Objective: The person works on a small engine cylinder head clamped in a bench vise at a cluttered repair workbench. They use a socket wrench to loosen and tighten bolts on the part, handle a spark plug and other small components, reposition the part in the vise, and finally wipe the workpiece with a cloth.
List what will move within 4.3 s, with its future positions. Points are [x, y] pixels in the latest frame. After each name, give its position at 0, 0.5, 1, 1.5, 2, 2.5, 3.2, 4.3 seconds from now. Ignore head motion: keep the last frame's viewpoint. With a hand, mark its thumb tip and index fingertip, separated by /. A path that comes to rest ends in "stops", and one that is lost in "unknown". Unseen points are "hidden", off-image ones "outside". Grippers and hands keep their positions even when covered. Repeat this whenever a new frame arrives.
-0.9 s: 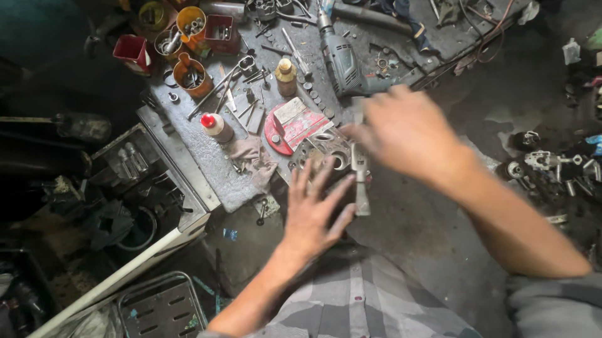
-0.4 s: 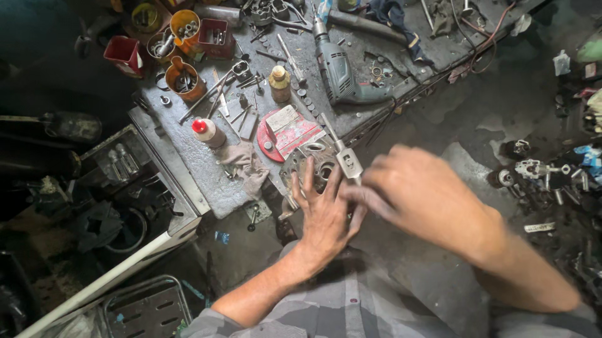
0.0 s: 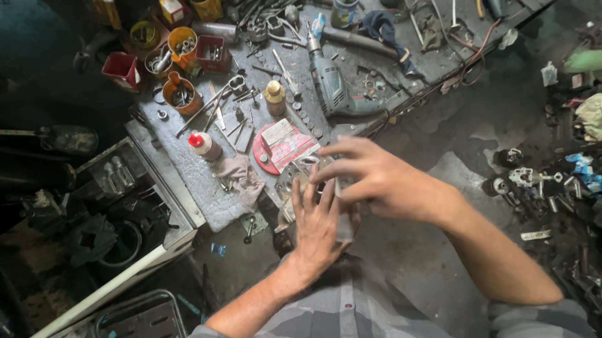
metal T-handle tap wrench: [339, 191] [328, 187] [319, 183] [343, 182] [340, 183] [318, 206] [163, 255] [207, 254]
pinkish-grey cloth rag: [241, 178] [241, 178] [241, 178] [241, 178] [241, 178] [241, 178] [241, 178] [372, 240]
left hand: [356, 209]/[348, 182] [354, 213]/[338, 181] [352, 211]/[343, 190] [354, 212]/[344, 188] [354, 210]/[347, 184] [336, 220]/[334, 194] [146, 255]/[170, 245] [197, 244]/[211, 246]
right hand: [356, 196]/[333, 190] [349, 200]/[326, 174] [345, 206]/[320, 180] [336, 199]/[340, 156] [350, 190]/[344, 159] [348, 200]/[325, 190] [227, 220]/[228, 188] [410, 243]/[380, 217]

